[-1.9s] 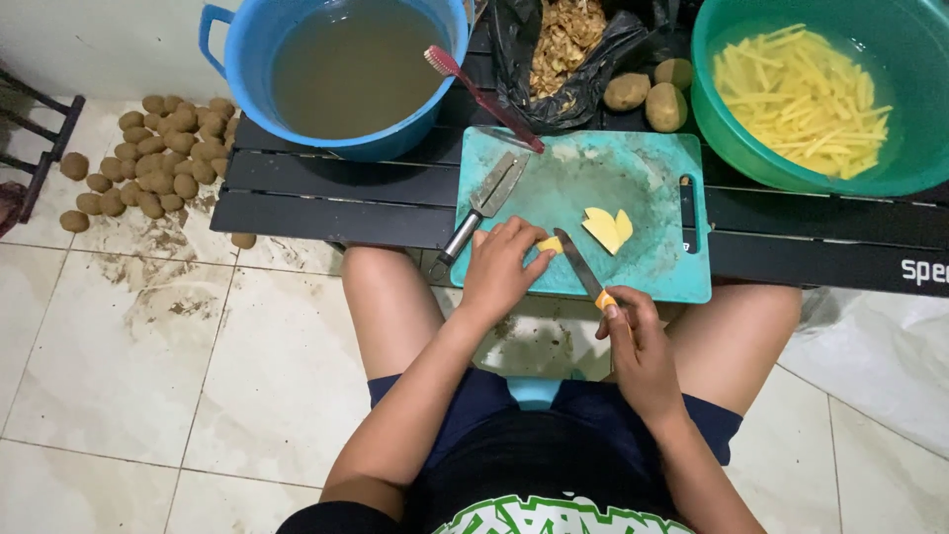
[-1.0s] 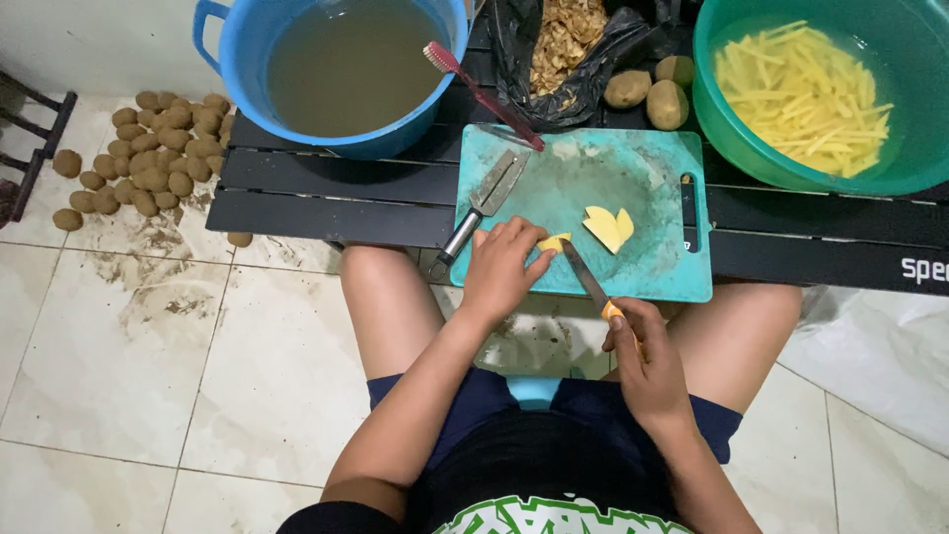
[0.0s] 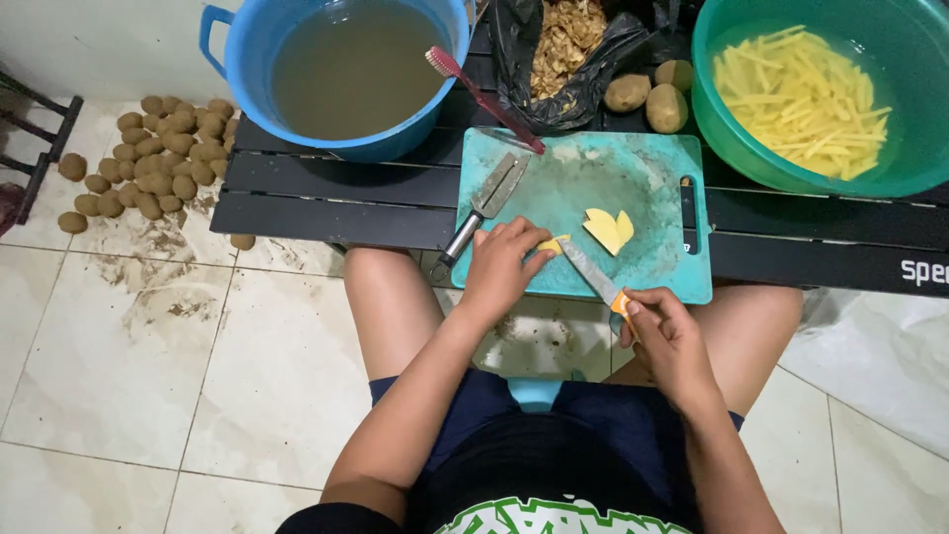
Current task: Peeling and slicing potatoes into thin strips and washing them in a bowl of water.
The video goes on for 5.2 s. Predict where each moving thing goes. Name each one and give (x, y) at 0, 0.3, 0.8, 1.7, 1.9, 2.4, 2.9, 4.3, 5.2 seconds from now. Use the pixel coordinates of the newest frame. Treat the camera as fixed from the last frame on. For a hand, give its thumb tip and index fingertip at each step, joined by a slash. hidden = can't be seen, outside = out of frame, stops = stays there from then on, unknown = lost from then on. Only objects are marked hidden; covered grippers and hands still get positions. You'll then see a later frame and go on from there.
left hand: (553, 254)/(549, 243) (554, 253)/(547, 243) (553, 255)/(544, 246) (546, 263)/(541, 259) (551, 269)/(546, 266) (549, 253)/(555, 239) (552, 257)/(552, 244) (545, 257)/(541, 254) (547, 255)/(543, 252)
right hand: (636, 307)/(626, 294) (643, 297)/(632, 285) (639, 300)/(626, 290) (627, 307)/(616, 298) (628, 308)/(617, 299) (634, 304)/(625, 295) (640, 302)/(629, 293) (626, 305)/(616, 293) (615, 297)/(604, 287)

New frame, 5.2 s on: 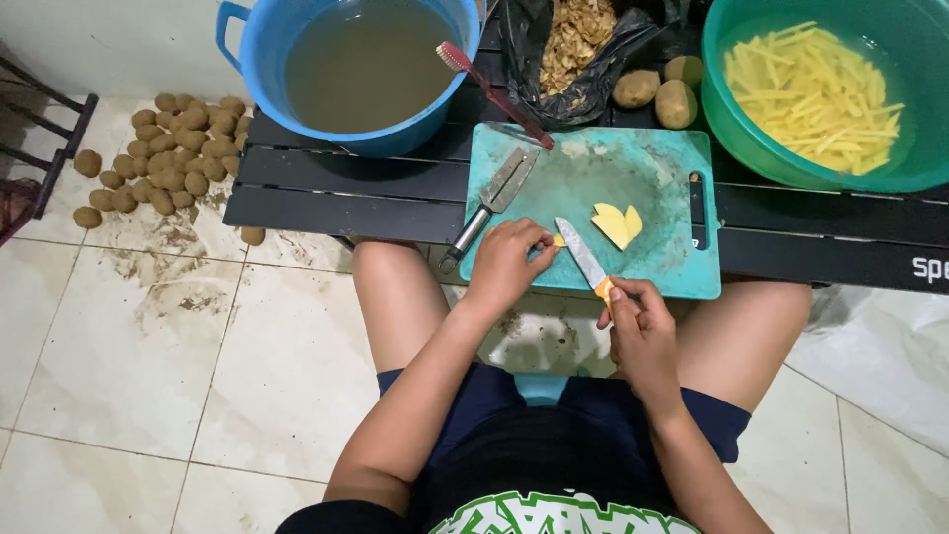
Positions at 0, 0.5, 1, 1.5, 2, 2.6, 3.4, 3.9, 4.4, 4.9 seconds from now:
knife with orange handle: (595, 276) (592, 275) (590, 277) (581, 274) (647, 251) (689, 296) (728, 297) (732, 294) (717, 292) (621, 296)
left hand: (552, 250)/(549, 247) (553, 251)/(550, 247) (556, 246)/(552, 247) (557, 246)/(553, 244) (536, 232)/(543, 227) (537, 233)/(544, 233) (536, 235)/(541, 235) (536, 236)/(541, 236) (541, 242)/(544, 236) (545, 243)/(559, 238)
right hand: (620, 291)/(610, 281) (615, 290)/(605, 279) (612, 291)/(603, 280) (606, 288)/(596, 278) (674, 275)/(670, 258) (676, 326)/(688, 311) (735, 325)/(741, 309) (739, 321)/(745, 305) (728, 318)/(735, 296) (633, 319)/(629, 298)

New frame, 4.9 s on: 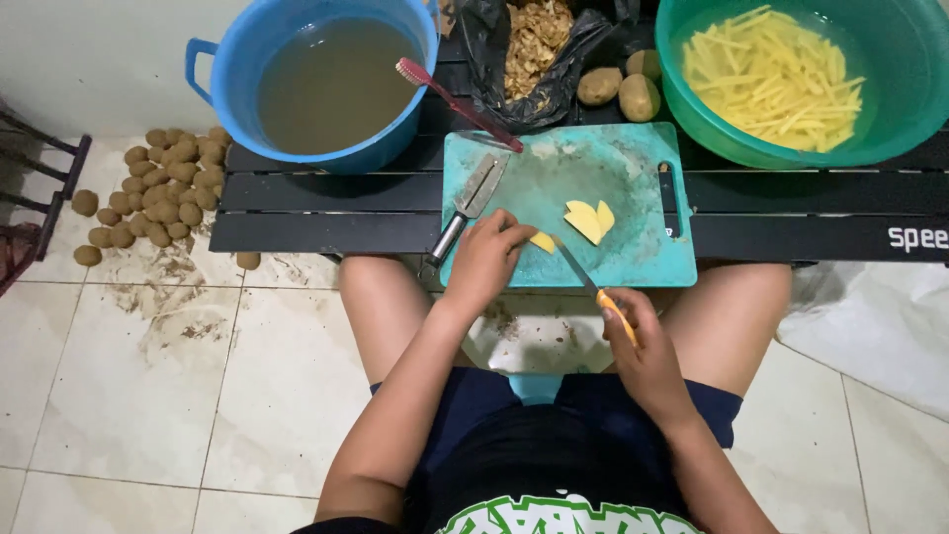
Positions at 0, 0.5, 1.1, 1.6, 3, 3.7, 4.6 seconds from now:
knife with orange handle: (595, 289) (601, 294) (583, 298) (567, 262) (571, 270) (569, 261) (580, 279)
left hand: (521, 244)/(534, 237) (530, 263)/(515, 248) (529, 255)/(527, 243) (538, 250)/(529, 240) (537, 250)/(526, 239) (535, 254)/(528, 247) (532, 252)/(527, 249)
right hand: (607, 311)/(603, 290) (621, 317)/(616, 295) (599, 319)/(591, 298) (581, 284)/(578, 261) (596, 308)/(587, 298) (587, 290)/(575, 266) (596, 310)/(597, 299)

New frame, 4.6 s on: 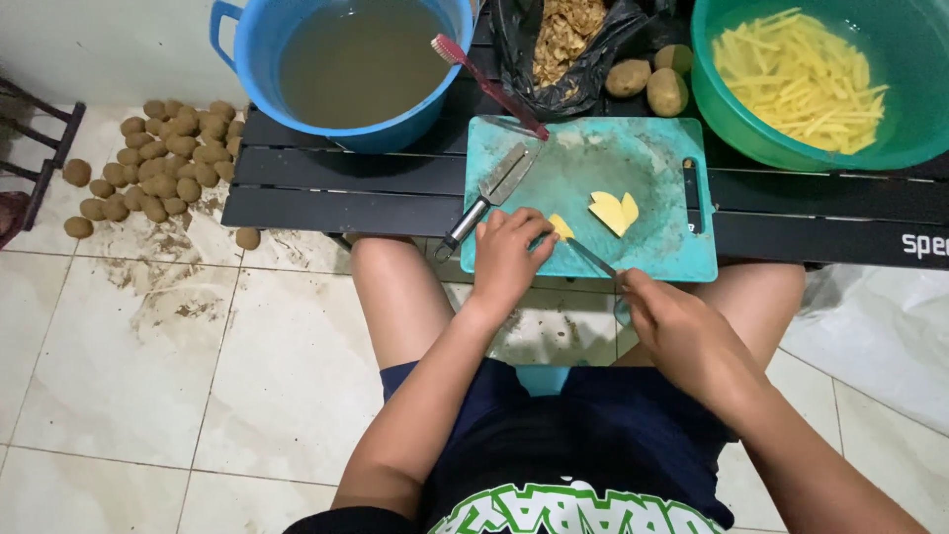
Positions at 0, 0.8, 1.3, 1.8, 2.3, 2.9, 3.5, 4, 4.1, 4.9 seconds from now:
knife with orange handle: (608, 268) (586, 249) (608, 272) (630, 274) (646, 267) (692, 265) (733, 262) (760, 261) (764, 266) (734, 257)
peeled potato slice: (560, 227) (558, 226) (561, 227) (559, 229) (559, 229) (560, 230) (558, 236) (718, 79) (790, 27) hidden
left hand: (555, 241)/(550, 238) (549, 238)/(546, 236) (550, 238)/(542, 236) (503, 260)/(504, 256) (503, 267)/(491, 275) (562, 238)/(557, 227) (534, 244)/(543, 235) (730, 99)/(720, 88) (799, 40)/(781, 40) (615, 229)/(631, 209)
right hand: (624, 300)/(623, 289) (609, 280)/(601, 266) (628, 305)/(629, 301) (651, 298)/(642, 277) (668, 284)/(658, 271) (715, 287)/(708, 265) (755, 288)/(747, 267) (779, 283)/(775, 265) (782, 285)/(772, 272) (755, 280)/(746, 261)

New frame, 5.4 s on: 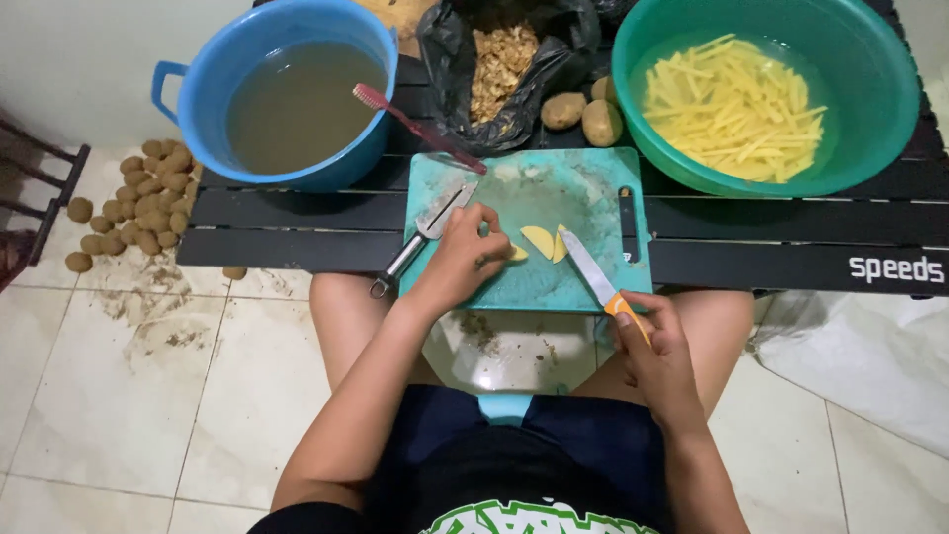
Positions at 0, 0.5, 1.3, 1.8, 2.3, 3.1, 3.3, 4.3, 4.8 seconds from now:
knife with orange handle: (607, 292) (565, 286) (502, 268) (496, 267) (519, 295) (491, 272) (496, 278) (492, 276) (525, 305)
peeled potato slice: (515, 252) (488, 258) stops
left hand: (505, 260)/(502, 261) (476, 268)/(482, 252) (490, 272)/(487, 256) (487, 273)/(481, 256) (489, 274)/(481, 255) (479, 269)/(479, 257) stops
right hand: (624, 318)/(622, 295) (577, 311)/(574, 285) (515, 294)/(510, 269) (508, 293)/(503, 274) (536, 332)/(535, 317) (503, 300)/(501, 281) (511, 311)/(507, 287) (502, 306)/(499, 289) (547, 342)/(543, 318)

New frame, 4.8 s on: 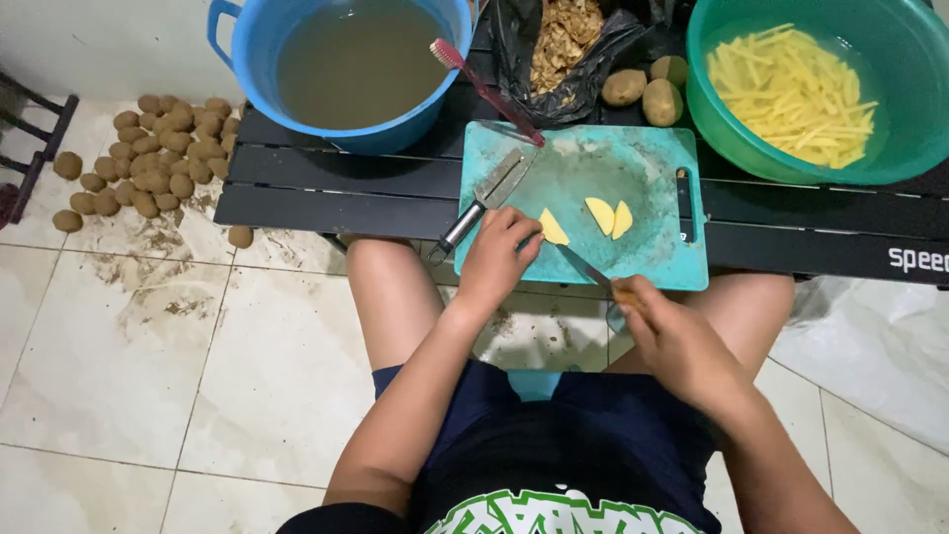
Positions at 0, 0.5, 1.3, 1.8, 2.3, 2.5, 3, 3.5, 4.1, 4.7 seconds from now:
knife with orange handle: (599, 277) (615, 259) (600, 274) (610, 269) (647, 255) (647, 259) (673, 252) (669, 257) (667, 251) (658, 250)
peeled potato slice: (553, 228) (551, 229) (552, 243) (548, 234) (630, 154) (774, 54) (798, 57) hidden hidden hidden
left hand: (541, 238)/(540, 233) (540, 240)/(537, 237) (540, 230)/(542, 225) (550, 253)/(536, 234) (636, 170)/(635, 148) (781, 72)/(790, 64) (830, 61)/(780, 59) (788, 160)/(778, 99) (855, 35)/outside (748, 121)/(738, 94)
right hand: (623, 313)/(616, 291) (640, 273)/(630, 254) (625, 286)/(612, 271) (633, 284)/(620, 265) (673, 274)/(661, 254) (669, 275)/(653, 256) (696, 264)/(673, 257) (691, 267)/(668, 260) stops

